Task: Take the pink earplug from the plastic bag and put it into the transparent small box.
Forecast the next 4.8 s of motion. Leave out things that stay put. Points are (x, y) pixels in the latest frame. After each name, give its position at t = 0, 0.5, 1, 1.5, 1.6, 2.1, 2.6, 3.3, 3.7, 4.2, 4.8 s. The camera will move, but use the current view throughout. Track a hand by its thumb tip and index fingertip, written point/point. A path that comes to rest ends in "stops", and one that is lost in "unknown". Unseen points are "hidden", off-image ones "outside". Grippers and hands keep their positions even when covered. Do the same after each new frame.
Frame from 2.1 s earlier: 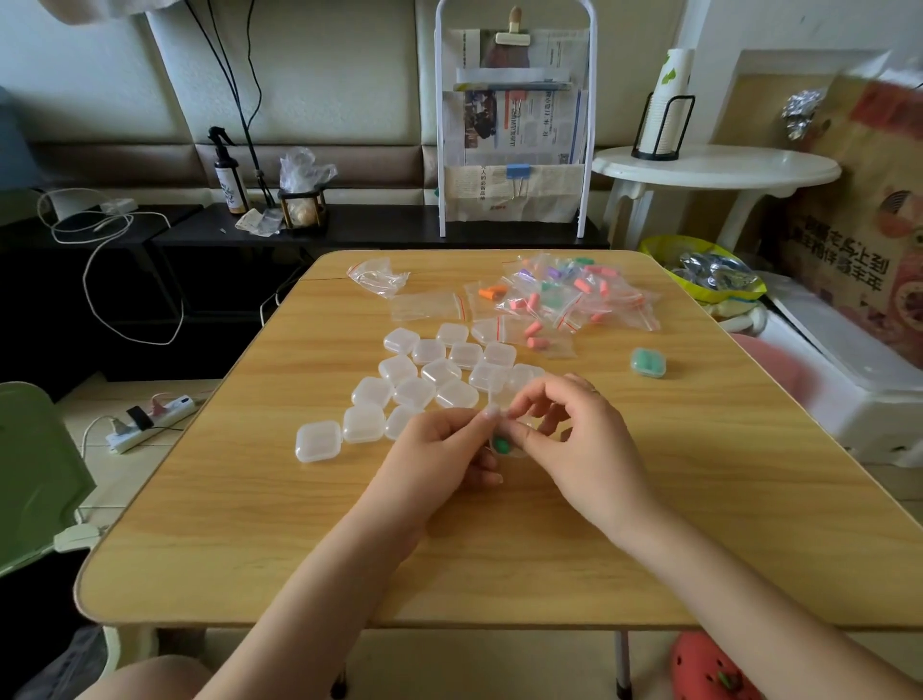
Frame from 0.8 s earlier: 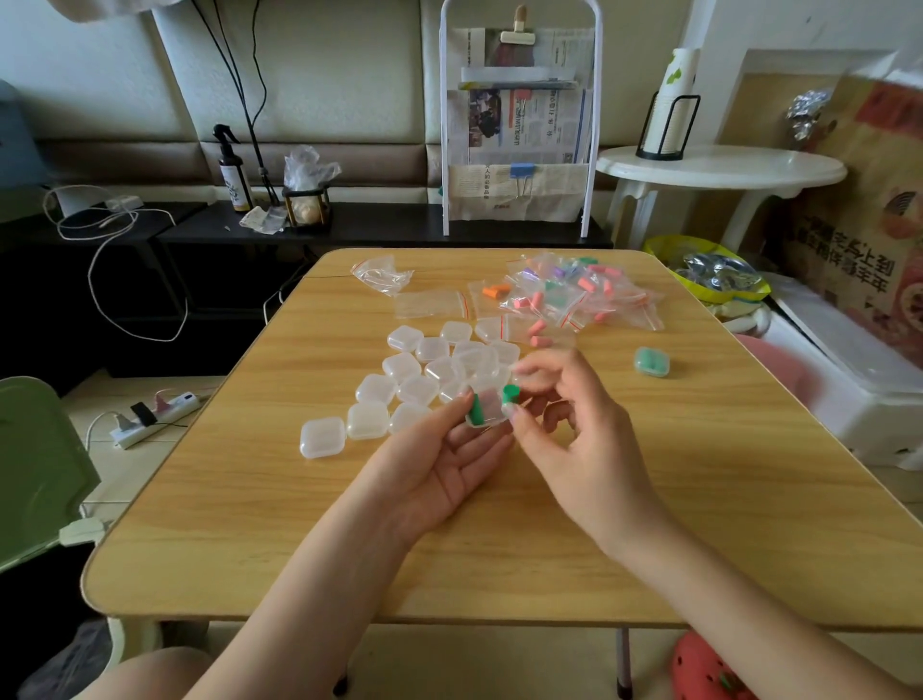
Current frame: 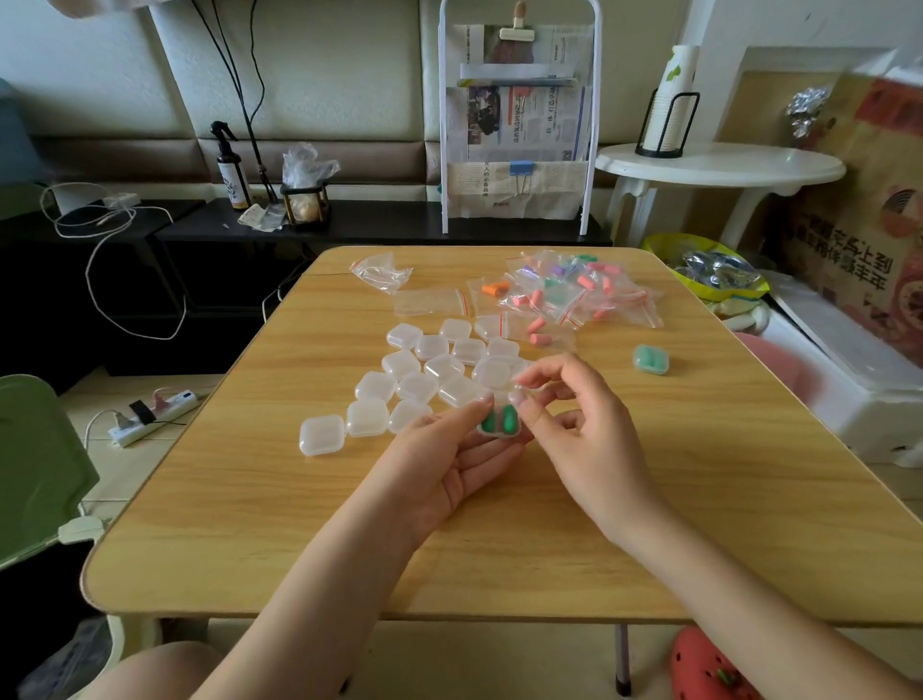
small clear plastic box: (499, 416) (502, 425) (503, 424) (514, 419) (528, 410) (631, 382) (634, 384) stops
green earplug: (487, 420) (494, 429) (496, 429) (508, 418) (522, 410) hidden hidden (627, 388) stops
green earplug: (509, 420) (514, 432) (516, 426) (518, 420) (530, 412) hidden hidden (642, 393) stops
small clear zip bag: (539, 335) (539, 335) (539, 335) (539, 335) (539, 335) (539, 335) (539, 330) (501, 412) (518, 415) (530, 415) (554, 413)
left hand: (498, 401)/(520, 415) (503, 403)/(526, 420) (502, 403)/(525, 424) (500, 399)/(532, 445) (502, 399)/(535, 443) (508, 410)/(531, 427) (487, 397)/(516, 411) (510, 403)/(501, 420) (530, 391)/(500, 421) (532, 382)/(515, 417) (547, 384)/(526, 423)
right hand: (508, 398)/(518, 387) (505, 409)/(511, 412) (499, 406)/(517, 343) (520, 413)/(512, 409) (527, 405)/(520, 399) (595, 365)/(609, 362) (554, 321)/(543, 326) (509, 442)/(518, 409) (506, 416)/(514, 403) (528, 412)/(528, 410) (544, 404)/(541, 412)

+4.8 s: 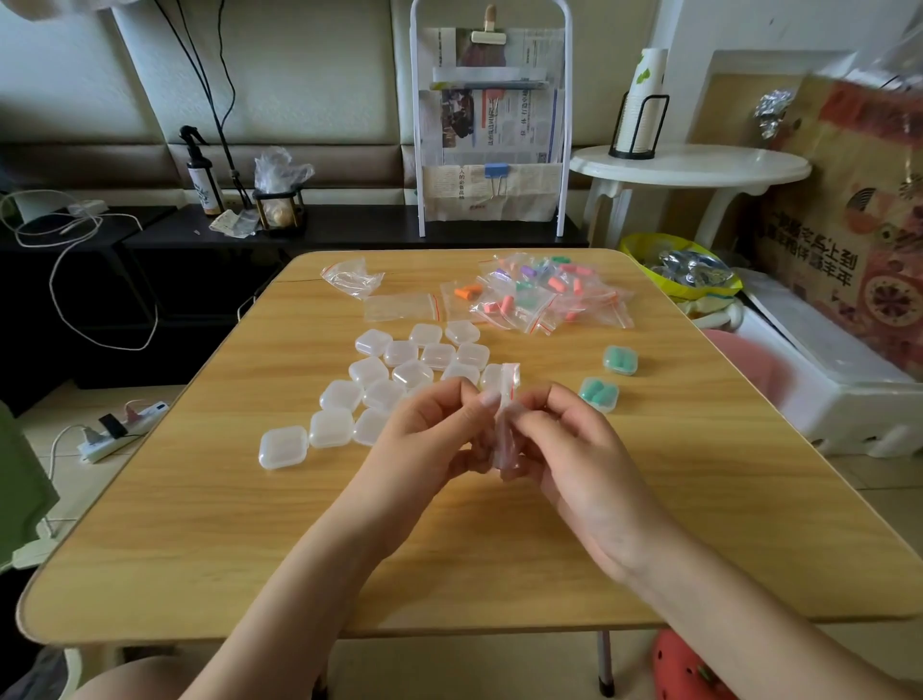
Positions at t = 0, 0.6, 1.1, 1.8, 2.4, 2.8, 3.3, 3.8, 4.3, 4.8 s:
small clear zip bag: (502, 421) (506, 442) (506, 427) (527, 388) (527, 426) (505, 405) (483, 383) (458, 361) (516, 393) (400, 263)
pink earplug: hidden hidden (496, 430) (488, 378) (499, 403) (522, 402) (540, 371) (457, 446) hidden hidden
pink earplug: hidden hidden (496, 443) (494, 397) (506, 435) (515, 423) (536, 384) (451, 465) hidden hidden
left hand: (505, 389)/(486, 430) (501, 405)/(488, 451) (493, 410)/(460, 448) (478, 391)/(477, 410) (501, 413)/(486, 419) (458, 397)/(451, 405) (436, 397)/(441, 399) (466, 408)/(470, 414) (462, 392)/(460, 418) (443, 401)/(446, 431)
right hand: (505, 409)/(502, 417) (503, 423)/(518, 468) (523, 405)/(527, 406) (500, 413)/(500, 365) (493, 448)/(484, 406) (507, 415)/(500, 405) (542, 369)/(526, 372) (448, 469)/(434, 409) (544, 387)/(528, 369) (434, 271)/(422, 246)

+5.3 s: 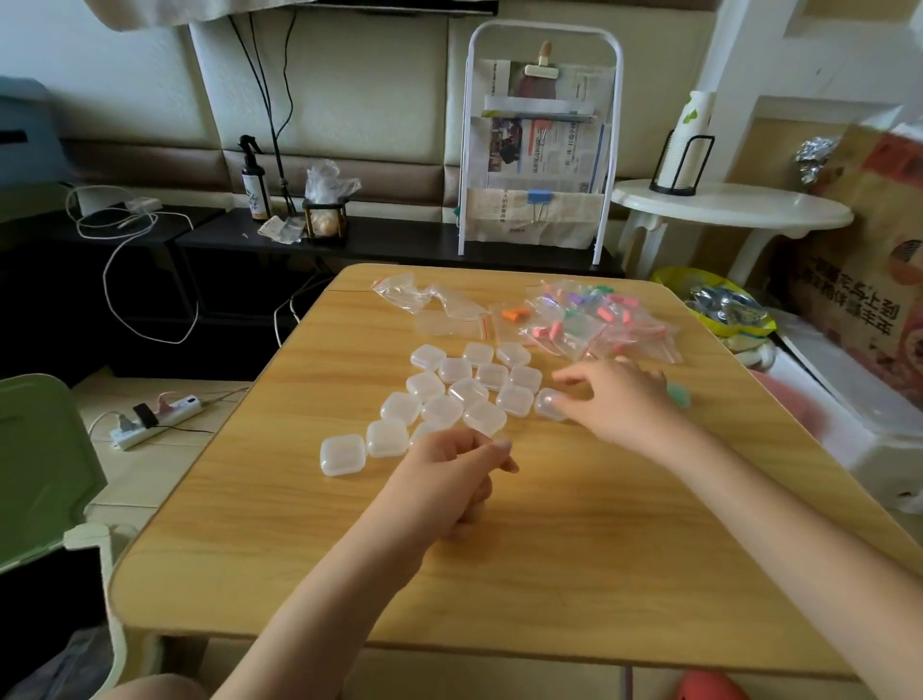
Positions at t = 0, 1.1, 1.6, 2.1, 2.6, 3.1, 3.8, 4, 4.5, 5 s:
pink earplug: hidden (514, 500) (499, 521) hidden hidden hidden hidden hidden hidden hidden
small clear plastic box: (552, 404) (561, 465) (554, 486) (555, 491) (564, 468) (584, 480) (541, 460) (528, 459) stops
left hand: (501, 437)/(507, 468) (558, 444)/(569, 475) (547, 467)/(562, 502) (573, 484)/(545, 508) (541, 433)/(564, 483) (574, 456)/(589, 519) (521, 436)/(546, 455) (508, 427)/(547, 453) (495, 420)/(544, 445) (498, 429)/(530, 460)
right hand: (549, 390)/(550, 371) (548, 480)/(541, 433) (543, 488)/(527, 456) (555, 511)/(524, 452) (558, 484)/(550, 441) (598, 457)/(558, 465) (561, 452)/(585, 445) (503, 530)/(513, 496) (531, 485)/(515, 466) (544, 471)/(542, 464)

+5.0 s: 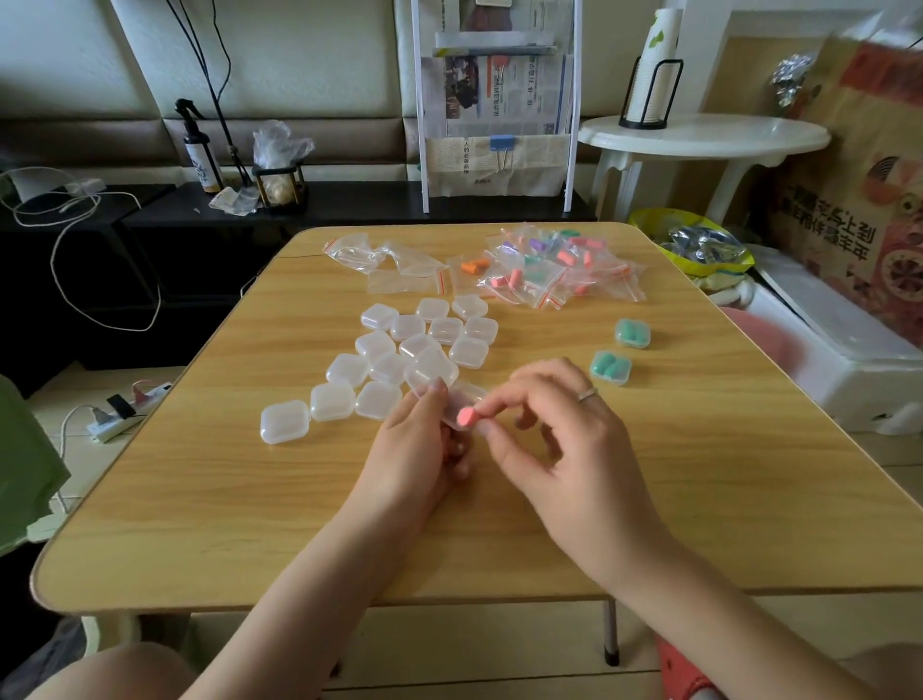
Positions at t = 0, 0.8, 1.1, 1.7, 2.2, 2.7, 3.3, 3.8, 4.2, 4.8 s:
pink earplug: (466, 416) (489, 431) (472, 421) (471, 420) (470, 419) (487, 428) (480, 430) (477, 417) (491, 423) (647, 366)
pink earplug: hidden (462, 465) (455, 450) (475, 422) (493, 396) (496, 405) (498, 420) (499, 419) (512, 421) (662, 370)
small clear plastic box: (463, 404) (490, 431) (481, 412) (479, 395) (477, 409) (488, 425) (487, 426) (489, 414) (503, 422) (654, 367)
left hand: (442, 380)/(474, 408) (506, 398)/(491, 440) (484, 406)/(503, 409) (484, 407)/(512, 397) (475, 406)/(502, 400) (485, 410)/(512, 419) (473, 401)/(536, 410) (471, 379)/(531, 409) (486, 376)/(539, 417) (507, 407)/(527, 413)
right hand: (482, 417)/(480, 410) (500, 428)/(488, 419) (521, 403)/(508, 401) (484, 456)/(466, 451) (503, 420)/(498, 407) (507, 425)/(486, 411) (530, 411)/(498, 365) (494, 447)/(481, 385) (506, 422)/(494, 400) (665, 380)/(639, 363)

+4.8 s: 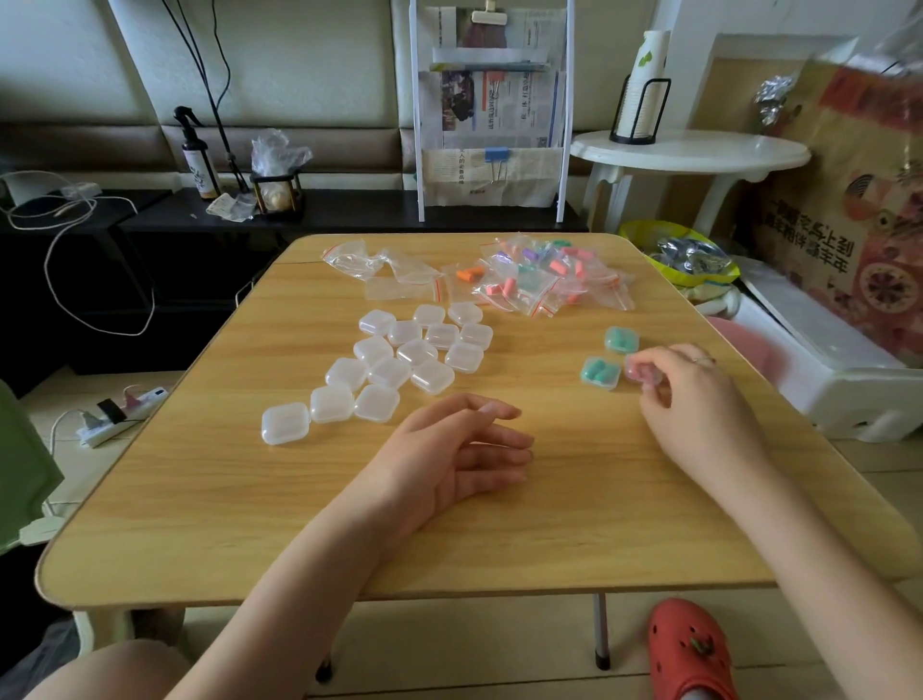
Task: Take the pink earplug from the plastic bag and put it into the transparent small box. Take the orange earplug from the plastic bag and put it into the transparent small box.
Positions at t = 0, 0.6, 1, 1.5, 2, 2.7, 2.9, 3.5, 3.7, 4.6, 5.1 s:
small clear zip bag: (499, 290) (499, 290) (498, 286) (513, 238) (488, 393) (480, 372) (479, 361) (502, 392) (492, 395) (486, 421) (493, 397)
pair of pink earplugs: (502, 289) (502, 289) (497, 284) (513, 242) (451, 405) (471, 386) (482, 380) (503, 415) (490, 424) (487, 455) hidden
left hand: (502, 409)/(521, 415) (433, 385)/(449, 393) (444, 378)/(448, 383) (458, 390)/(461, 387) (456, 363)/(458, 385) (401, 332)/(391, 355) (475, 365)/(455, 383) (497, 398)/(501, 407) (488, 393)/(486, 410) (469, 419)/(456, 437) (478, 387)/(463, 418)
right hand: (653, 385)/(628, 368) (527, 311)/(522, 284) (530, 276)/(533, 290) (543, 251)/(542, 260) (498, 370)/(486, 365) (520, 376)/(517, 374) (511, 376)/(517, 387) (504, 373)/(507, 411) (492, 371)/(492, 413) (489, 393)/(506, 429) (504, 415)/(476, 409)

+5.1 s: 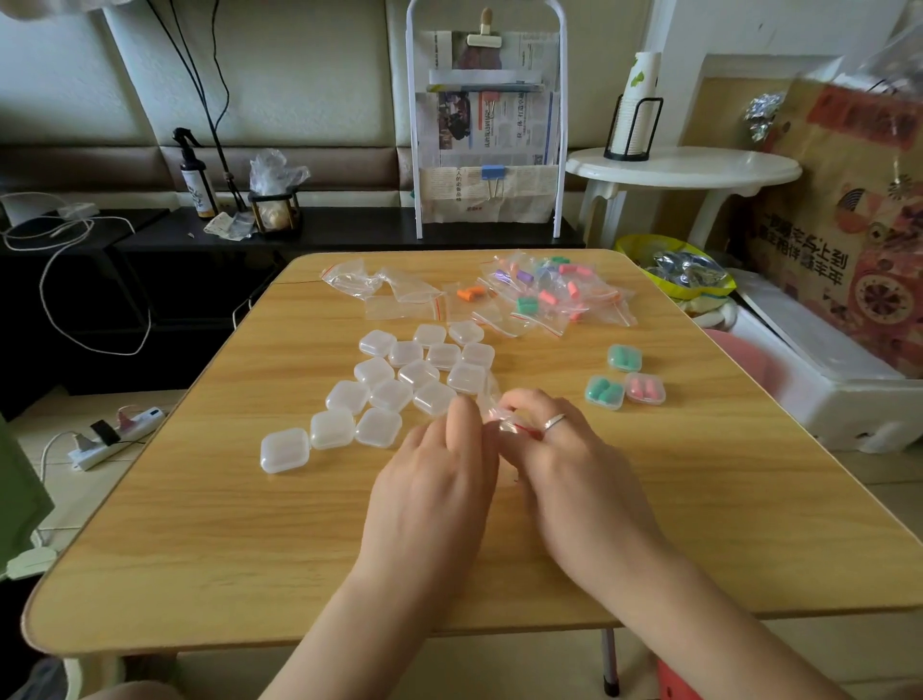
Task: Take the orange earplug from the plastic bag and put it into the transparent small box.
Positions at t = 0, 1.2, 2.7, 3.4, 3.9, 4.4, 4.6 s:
small clear zip bag: (500, 426) (512, 427) (391, 330) (389, 304) (380, 311) stops
pair of pink earplugs: hidden (484, 436) (532, 412) (530, 420) (524, 415) (548, 404) hidden
small clear plastic box: (466, 377) (466, 377) (466, 377) (466, 377) (472, 377) (477, 396) (479, 384)
left hand: (484, 414)/(469, 446) (462, 409)/(467, 418) (309, 356)/(340, 330) (369, 317)/(369, 267) (467, 395)/(467, 375) (481, 405)/(471, 375) (487, 409)/(481, 362)
right hand: (511, 442)/(481, 434) (488, 442)/(484, 428) (524, 413)/(526, 422) (536, 432)/(530, 428) (522, 416)/(518, 421) (539, 404)/(546, 400) (557, 403)/(521, 408)

